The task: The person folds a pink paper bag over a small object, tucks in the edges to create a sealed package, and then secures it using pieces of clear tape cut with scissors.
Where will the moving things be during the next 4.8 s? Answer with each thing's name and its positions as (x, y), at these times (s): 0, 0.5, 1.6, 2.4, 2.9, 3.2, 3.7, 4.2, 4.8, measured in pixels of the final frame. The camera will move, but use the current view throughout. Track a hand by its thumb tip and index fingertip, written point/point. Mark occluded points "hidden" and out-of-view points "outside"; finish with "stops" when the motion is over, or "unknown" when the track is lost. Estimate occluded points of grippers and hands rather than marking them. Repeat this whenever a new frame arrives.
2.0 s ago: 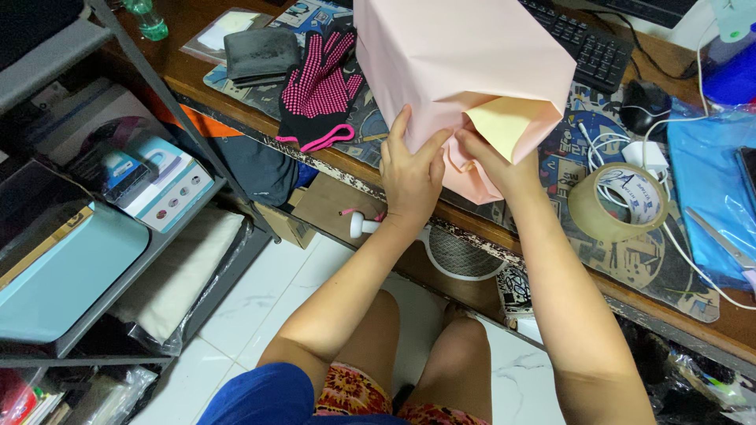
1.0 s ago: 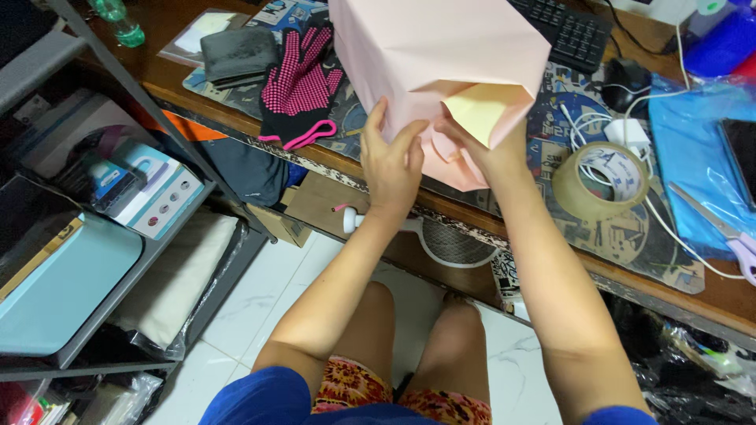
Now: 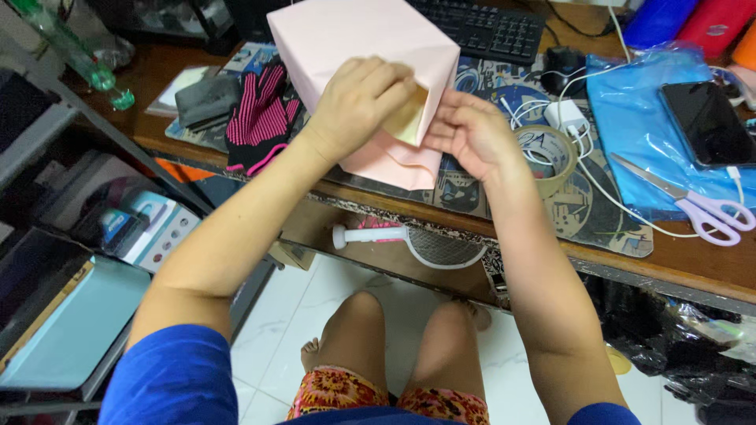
box wrapped in pink paper: (366, 73) (380, 61) (370, 70) (368, 68) (361, 72) (355, 72) (351, 66) (336, 77) (335, 68)
left hand: (398, 104)/(409, 84) (435, 92)/(451, 71) (425, 69)/(433, 39) (441, 121)/(420, 79) (434, 127)/(416, 89) (422, 121)/(414, 108) (439, 145)/(402, 94) (417, 136)/(396, 97) (425, 131)/(409, 115)
right hand: (451, 111)/(434, 95) (443, 101)/(421, 95) (419, 107)/(411, 107) (428, 112)/(416, 99) (446, 122)/(430, 108) (444, 124)/(430, 106) (460, 112)/(450, 100) (438, 138)/(417, 125) (429, 94)/(423, 84)

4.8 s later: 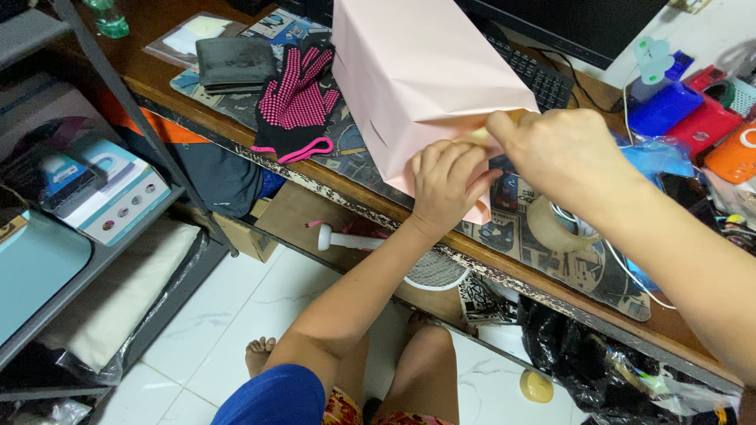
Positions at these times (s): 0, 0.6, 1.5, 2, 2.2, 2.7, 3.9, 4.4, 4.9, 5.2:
left hand: (490, 171)/(484, 153) (483, 154)/(486, 133) (510, 144)/(508, 126) (484, 139)/(491, 120) (473, 139)/(478, 122) (464, 161)/(473, 134) (459, 120)/(475, 121) (458, 128)/(465, 125) (438, 123)/(451, 137) (429, 127)/(444, 146)
right hand: (517, 141)/(515, 129) (540, 135)/(514, 119) (543, 134)/(541, 118) (546, 137)/(541, 124) (545, 133)/(535, 122) (533, 132)/(532, 124) (512, 182)/(506, 167) (501, 144)/(492, 142) (483, 165)/(479, 156) (469, 166)/(473, 164)

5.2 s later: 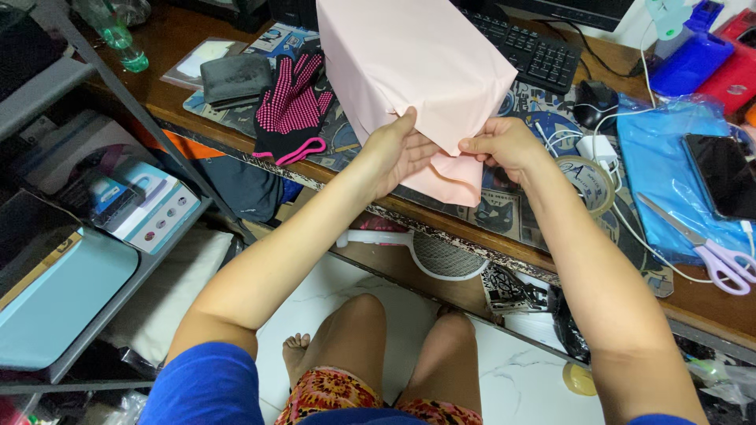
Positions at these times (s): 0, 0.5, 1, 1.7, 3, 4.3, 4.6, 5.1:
box wrapped in pink paper: (413, 77) (416, 84) (422, 89) (421, 89) (414, 78) (413, 82) stops
left hand: (410, 111)/(432, 128) (398, 136)/(396, 126) (396, 113)/(398, 104) (396, 103)/(396, 96) (429, 111)/(443, 121) (429, 147)/(433, 128) (412, 142)/(433, 118) (399, 156)/(430, 130)
right hand: (461, 144)/(466, 142) (492, 142)/(485, 137) (501, 133)/(496, 127) (506, 121)/(504, 114) (465, 139)/(468, 131) (481, 100)/(484, 100) (468, 115)/(483, 111) (465, 119)/(520, 70)

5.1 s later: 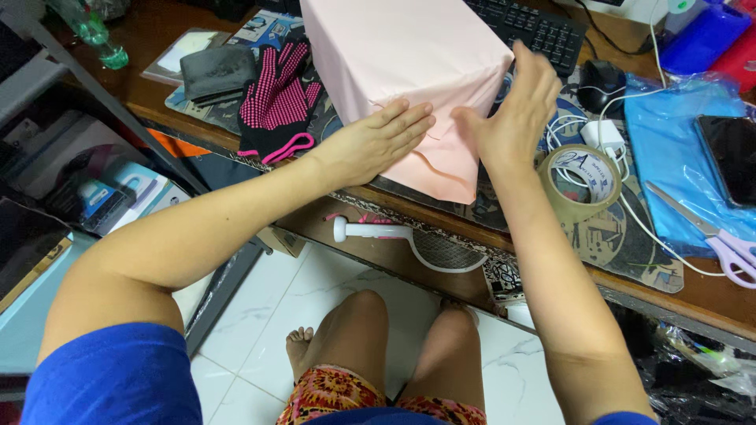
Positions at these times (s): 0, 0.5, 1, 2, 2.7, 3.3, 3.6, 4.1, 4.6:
box wrapped in pink paper: (405, 77) (402, 72) (403, 70) (404, 80) (405, 82) (401, 87) (400, 95) (395, 98) (397, 106)
roll of clear tape: (579, 182) (579, 182) (579, 182) (579, 182) (579, 182) (579, 182) (579, 182) (579, 182) (572, 196)
left hand: (390, 153)/(423, 125) (399, 155)/(427, 122) (404, 152)/(431, 121) (405, 155)/(428, 126) (402, 157)/(431, 127) (404, 159)/(421, 130) (406, 154)/(418, 128) (413, 149)/(411, 140) (545, 219)/(575, 184)
right hand: (460, 111)/(517, 57) (442, 135)/(480, 52) (442, 135)/(481, 47) (440, 137)/(455, 121) (441, 140)/(456, 145) (448, 140)/(469, 139) (621, 189)/(609, 167) (592, 227)/(627, 168) (545, 214)/(627, 161)

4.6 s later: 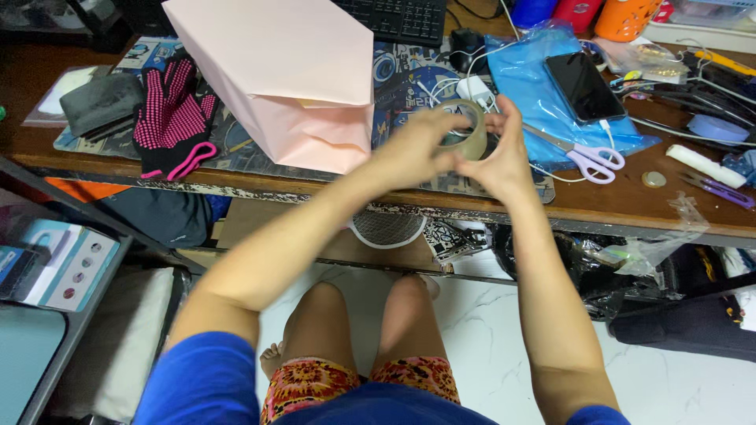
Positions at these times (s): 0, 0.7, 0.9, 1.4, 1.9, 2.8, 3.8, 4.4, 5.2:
roll of clear tape: (461, 131) (464, 166) (464, 183) (464, 216) (443, 225) (434, 219) (421, 217) (418, 208) (416, 211)
left hand: (450, 160)/(464, 123) (452, 209)/(450, 165) (454, 229)/(452, 180) (457, 260)/(454, 210) (456, 275)/(449, 234) (452, 267)/(442, 228) (446, 253)/(426, 203) (447, 245)/(430, 202) (448, 251)/(435, 209)
right hand: (453, 158)/(503, 95) (476, 208)/(505, 152) (478, 222)/(504, 177) (484, 256)/(506, 241) (502, 246)/(511, 237) (499, 233)/(510, 215) (491, 210)/(493, 196) (478, 206)/(485, 202) (479, 206)/(484, 207)

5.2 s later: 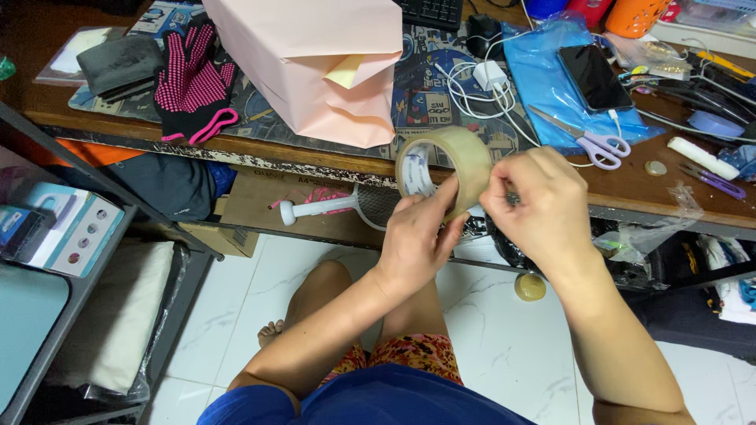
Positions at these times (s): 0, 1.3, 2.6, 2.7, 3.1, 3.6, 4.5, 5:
roll of clear tape: (443, 171) (498, 127) (490, 120) (492, 121) (495, 125) (490, 128) (460, 111) (460, 111)
lilac-handled scissors: (584, 137) (584, 137) (586, 135) (590, 135) (595, 123) (560, 124) (567, 133) (566, 135)
cut piece of clear tape: hidden hidden hidden hidden hidden hidden (520, 100) (487, 135)
left hand: (464, 220)/(456, 176) (499, 117)/(477, 77) (495, 102)/(507, 78) (497, 103)/(508, 78) (506, 106)/(522, 81) (499, 112)/(518, 88) (513, 123)/(536, 100) (449, 160)/(480, 130)
right hand: (498, 175)/(504, 174) (518, 112)/(532, 111) (604, 160)/(612, 145) (606, 164)/(617, 144) (624, 166)/(620, 145) (590, 154)/(582, 148) (591, 155)/(601, 138) (494, 131)/(500, 117)

